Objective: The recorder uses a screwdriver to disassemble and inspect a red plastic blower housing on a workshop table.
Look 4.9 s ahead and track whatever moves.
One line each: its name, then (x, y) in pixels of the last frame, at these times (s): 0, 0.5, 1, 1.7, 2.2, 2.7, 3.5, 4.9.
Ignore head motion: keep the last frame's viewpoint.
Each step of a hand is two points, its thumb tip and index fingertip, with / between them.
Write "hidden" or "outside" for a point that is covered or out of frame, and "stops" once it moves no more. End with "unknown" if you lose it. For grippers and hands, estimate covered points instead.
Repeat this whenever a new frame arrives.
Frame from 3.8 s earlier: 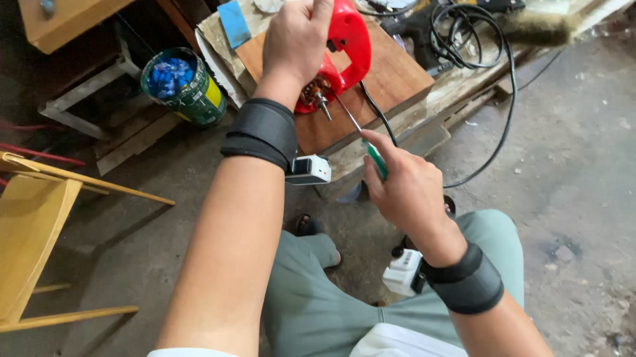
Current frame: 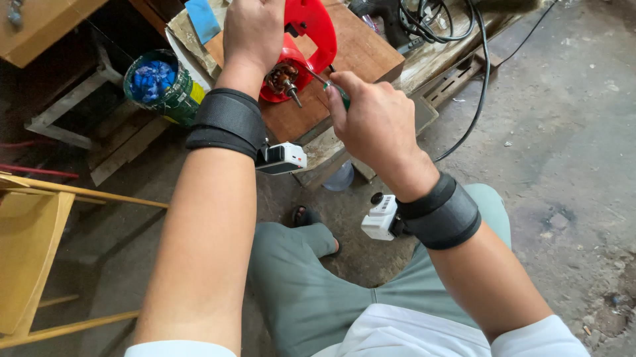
green-handled screwdriver: (329, 86) (330, 87) (337, 100) (348, 101) (350, 102) (352, 132) (332, 129) (345, 136)
right hand: (330, 89)/(334, 78) (325, 92)/(331, 80) (336, 112)/(339, 90) (350, 105)/(352, 91) (351, 109)/(352, 92) (354, 144)/(355, 120) (333, 141)/(335, 119) (348, 148)/(351, 127)

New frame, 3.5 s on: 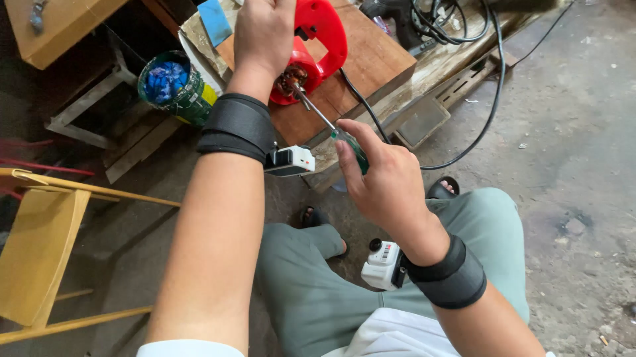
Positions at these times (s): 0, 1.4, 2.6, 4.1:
green-handled screwdriver: (336, 134) (348, 141) (346, 138) (338, 135)
right hand: (337, 146)/(338, 125) (351, 153)/(355, 132) (346, 153)/(349, 131) (337, 150)/(337, 129)

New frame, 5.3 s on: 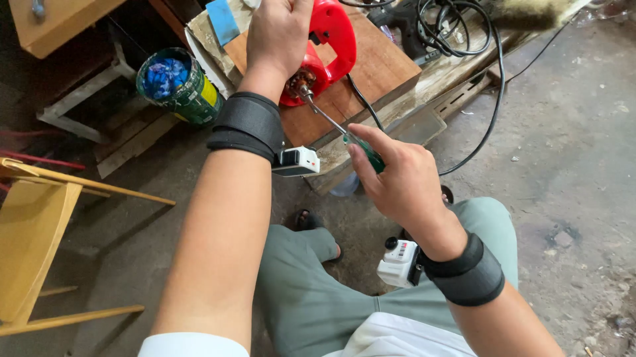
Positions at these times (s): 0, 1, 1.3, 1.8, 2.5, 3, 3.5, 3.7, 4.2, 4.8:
green-handled screwdriver: (348, 137) (348, 136) (358, 131) (373, 123) (351, 103) (336, 92) (335, 92) (334, 101) (333, 106) (346, 121)
red plastic blower housing: (317, 50) (316, 49) (315, 49) (312, 49) (313, 49) (315, 44) (306, 48) (305, 47) (304, 49) (305, 53)
left hand: outside/(303, 14) outside/(301, 12) outside/(300, 19) outside/(299, 19) outside/(299, 12) outside/(298, 2) outside/(291, 7) outside/(290, 5) outside/(288, 2) outside/(291, 7)
right hand: (351, 147)/(353, 125) (352, 145)/(352, 123) (358, 142)/(360, 121) (375, 134)/(378, 113) (352, 113)/(355, 95) (335, 111)/(335, 85) (336, 102)/(336, 82) (335, 112)/(335, 90) (334, 117)/(333, 92) (349, 130)/(345, 107)

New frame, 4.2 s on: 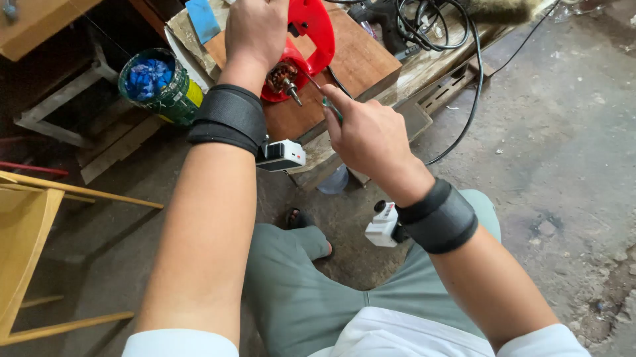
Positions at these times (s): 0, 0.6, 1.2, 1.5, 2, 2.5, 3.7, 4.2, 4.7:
green-handled screwdriver: (326, 101) (340, 115) (337, 128) (335, 127) (340, 128) (340, 125) (336, 130) (343, 125) (334, 133)
left hand: outside outside/(283, 3) outside/(284, 12) outside/(287, 13) outside/(287, 15) outside/(283, 14) outside/(283, 6) outside/(281, 7) outside/(285, 13)
right hand: (327, 112)/(326, 87) (343, 125)/(338, 102) (338, 138)/(334, 117) (336, 137)/(330, 114) (340, 139)/(334, 116) (339, 139)/(333, 118) (337, 140)/(330, 118) (343, 135)/(337, 112) (336, 143)/(329, 122)

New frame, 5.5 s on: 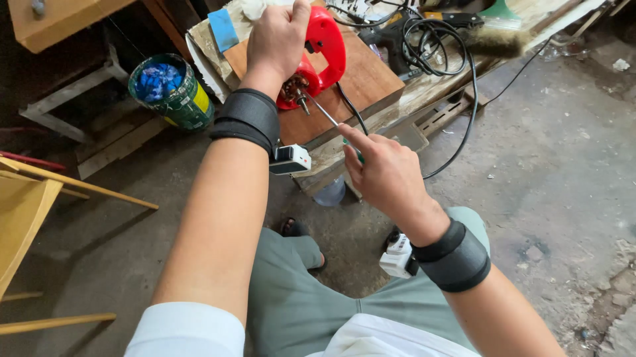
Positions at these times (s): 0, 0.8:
green-handled screwdriver: (346, 139) (369, 131)
right hand: (346, 151)/(340, 127) (367, 142)/(365, 123)

